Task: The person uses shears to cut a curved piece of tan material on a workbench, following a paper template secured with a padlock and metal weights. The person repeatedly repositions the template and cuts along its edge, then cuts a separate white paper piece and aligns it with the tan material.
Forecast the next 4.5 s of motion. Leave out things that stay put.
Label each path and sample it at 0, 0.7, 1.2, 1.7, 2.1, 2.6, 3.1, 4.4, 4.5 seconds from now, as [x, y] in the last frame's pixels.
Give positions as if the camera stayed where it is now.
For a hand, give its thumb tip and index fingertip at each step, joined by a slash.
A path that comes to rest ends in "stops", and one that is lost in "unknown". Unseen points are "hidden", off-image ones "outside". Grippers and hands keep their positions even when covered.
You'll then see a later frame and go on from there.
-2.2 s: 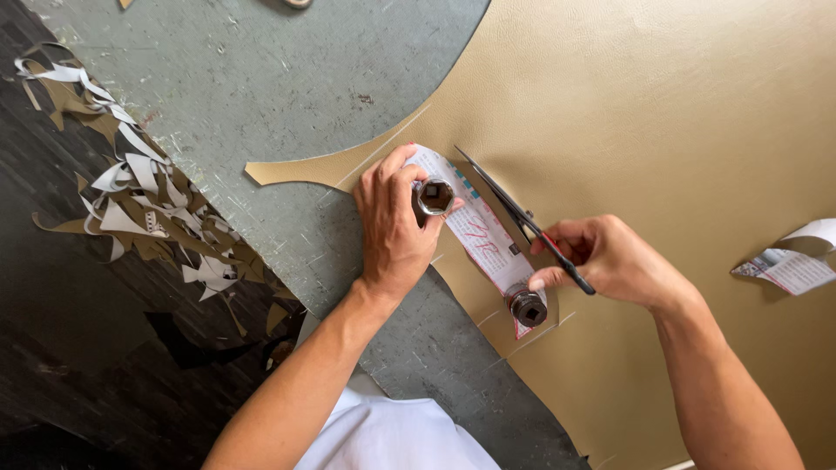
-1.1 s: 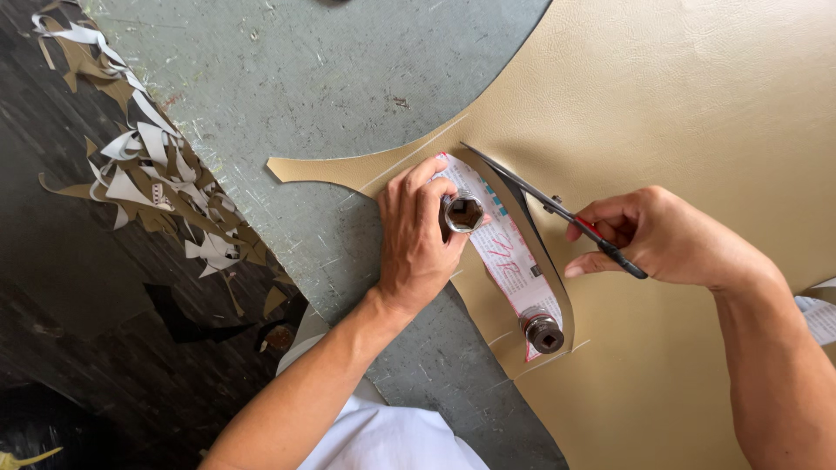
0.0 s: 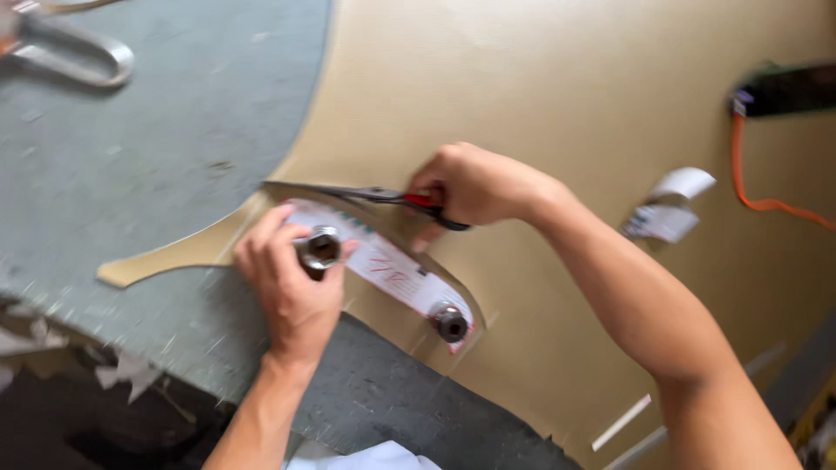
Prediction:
shears with red and black handles: [379, 197] [549, 347] [552, 376] [536, 370] [536, 365] [543, 369] [532, 367] [350, 394] [308, 386]
long-shackle padlock: [46, 42] [46, 42] outside outside [131, 65] [434, 235] [435, 235] [442, 243] [442, 243]
left hand: [355, 243]/[304, 228] [354, 248]/[307, 209] [112, 35]/outside [36, 59]/outside [170, 122]/[88, 82] [442, 258]/[410, 242] [442, 255]/[414, 238] [238, 245]/[249, 211] [226, 247]/[246, 214]
right hand: [420, 251]/[424, 208] [522, 386]/[527, 372] [519, 396]/[523, 386] [507, 396]/[509, 383] [506, 392]/[511, 378] [508, 399]/[515, 384] [500, 397]/[508, 384] [311, 442]/[323, 420] [260, 441]/[281, 419]

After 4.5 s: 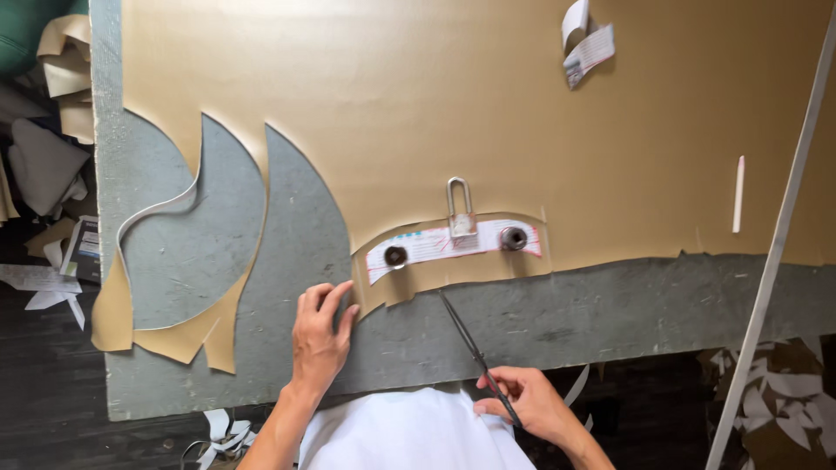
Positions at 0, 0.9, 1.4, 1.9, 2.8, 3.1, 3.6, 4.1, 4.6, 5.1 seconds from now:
shears with red and black handles: [479, 360] [401, 389] [362, 370] [359, 366] [356, 362] [355, 351] [349, 334] [348, 318] [350, 309] [459, 325]
left hand: [355, 310]/[347, 286] [336, 305]/[337, 285] [336, 307]/[334, 286] [335, 308]/[333, 285] [334, 309]/[333, 285] [334, 309]/[333, 285] [336, 308]/[336, 286] [333, 306]/[335, 283] [333, 311]/[336, 289] [333, 258]/[333, 244]
right hand: [476, 410]/[484, 394] [394, 439]/[403, 426] [352, 421]/[365, 408] [345, 416]/[363, 400] [342, 411]/[359, 394] [340, 399]/[359, 387] [337, 384]/[354, 374] [338, 366]/[354, 355] [338, 357]/[355, 352] [439, 367]/[456, 345]

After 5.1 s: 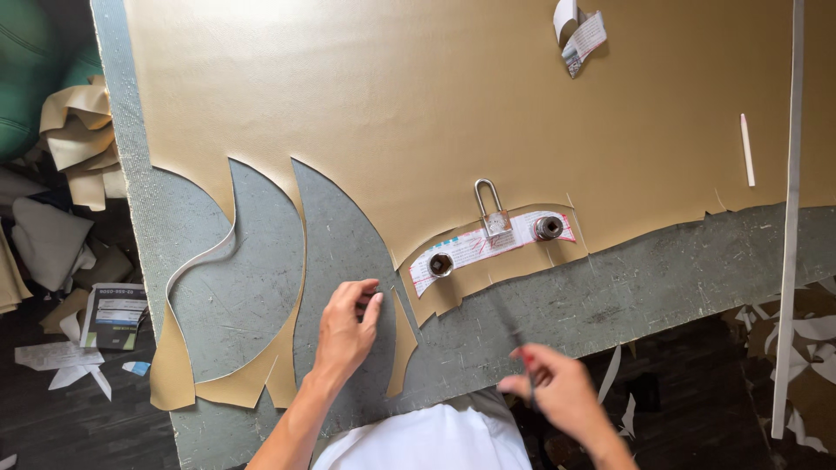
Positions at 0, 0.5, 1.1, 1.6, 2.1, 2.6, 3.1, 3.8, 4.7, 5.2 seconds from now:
shears with red and black handles: [517, 342] [684, 226] [668, 191] [643, 163] [634, 154] [642, 148] stops
long-shackle padlock: [492, 213] [492, 213] [492, 213] [492, 213] [492, 213] [492, 213] [474, 209] [435, 232] [462, 241] [474, 236]
metal socket weight with hex opening: [439, 265] [439, 265] [439, 265] [439, 265] [439, 265] [439, 265] [439, 265] [411, 301] [451, 289] [456, 287]
curved paper template with red markings: [489, 242] [489, 242] [489, 242] [489, 242] [489, 242] [489, 242] [489, 242] [458, 261] [493, 245] [499, 245]
curved tan leather piece: [492, 258] [492, 258] [492, 258] [492, 258] [492, 258] [492, 258] [483, 278] [469, 275] [504, 262] [509, 260]
large tan leather sheet: [470, 91] [503, 99] [533, 86] [545, 123] [551, 80] stops
small tan leather offcut strip: [402, 343] [402, 343] [402, 343] [402, 343] [402, 343] [402, 343] [402, 343] [349, 379] [383, 379] hidden
left hand: [378, 296]/[375, 282] [424, 267]/[410, 243] [427, 183]/[419, 164] [405, 190]/[402, 173] [363, 286]/[350, 273] [411, 294]/[388, 284] [406, 297]/[382, 293] [398, 307]/[376, 301] [440, 299]/[425, 280] [442, 299]/[436, 282]
right hand: [502, 387]/[511, 361] [673, 268]/[692, 242] [676, 233]/[683, 198] [656, 204]/[658, 169] [655, 193]/[654, 154] [544, 218]/[506, 214] [490, 242]/[469, 244] [428, 215]/[440, 226] [478, 234]/[485, 258] [495, 238]/[504, 258]

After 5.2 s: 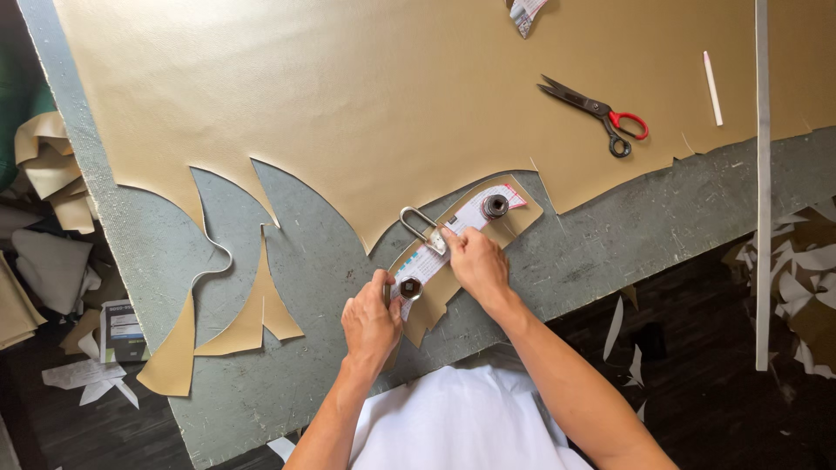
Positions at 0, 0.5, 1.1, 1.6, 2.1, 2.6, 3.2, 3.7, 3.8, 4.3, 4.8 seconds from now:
shears with red and black handles: [598, 110] [598, 110] [598, 110] [598, 110] [591, 117] [600, 129] [460, 404] [417, 421] [417, 418] [415, 410] [413, 409]
left hand: [398, 299]/[389, 284] [390, 300]/[390, 279] [385, 302]/[389, 274] [384, 304]/[387, 275] [386, 320]/[374, 280] [399, 356]/[394, 348] [406, 314]/[438, 279] [406, 318]/[428, 289] [403, 319]/[431, 286] stops
right hand: [446, 232]/[461, 251] [462, 232]/[516, 185] [479, 218]/[504, 180] [536, 223]/[565, 189] [621, 155]/[624, 127] [605, 167]/[609, 119] [445, 458]/[442, 430] outside/[399, 453] outside/[398, 448] [385, 466]/[395, 440] [383, 464]/[394, 440]

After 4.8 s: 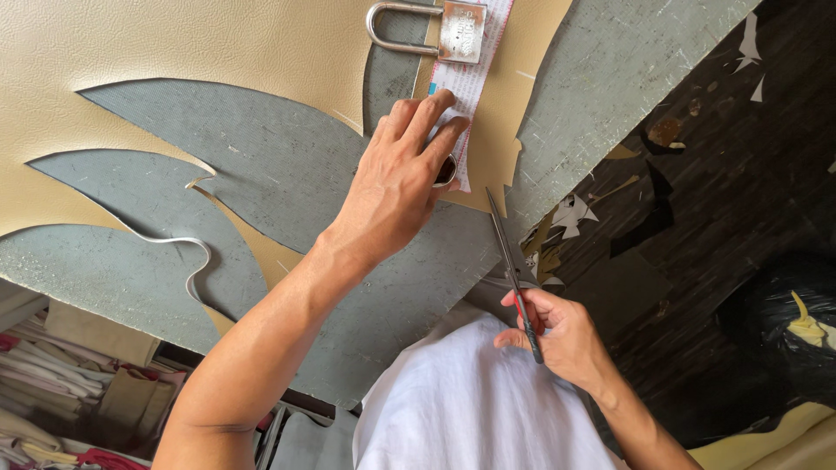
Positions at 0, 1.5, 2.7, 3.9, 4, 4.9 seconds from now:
shears with red and black handles: [513, 277] [491, 263] [467, 254] [441, 235] [442, 234] [447, 210]
left hand: [447, 188]/[463, 119] [445, 189]/[461, 120] [427, 199]/[457, 126] [410, 201]/[447, 126] [411, 201]/[446, 126] [400, 206]/[445, 134]
right hand: [499, 342]/[504, 308] [464, 332]/[474, 307] [429, 313]/[443, 297] [392, 284]/[409, 273] [389, 281]/[407, 270] [393, 259]/[409, 247]

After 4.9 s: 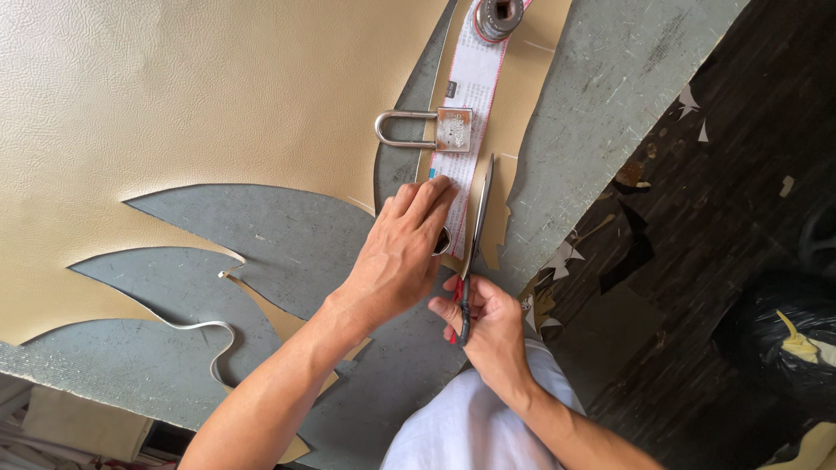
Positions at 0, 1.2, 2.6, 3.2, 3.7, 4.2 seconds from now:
shears with red and black handles: [472, 251] [471, 217] [473, 192] [474, 174] [472, 155] [478, 136]
left hand: [427, 256]/[453, 185] [416, 258]/[445, 185] [463, 30]/outside [461, 31]/outside [460, 29]/outside [452, 39]/outside
right hand: [432, 305]/[445, 291] [430, 270]/[443, 263] [429, 245]/[436, 241] [432, 226]/[437, 221] [430, 202]/[432, 201] [436, 181]/[435, 188]

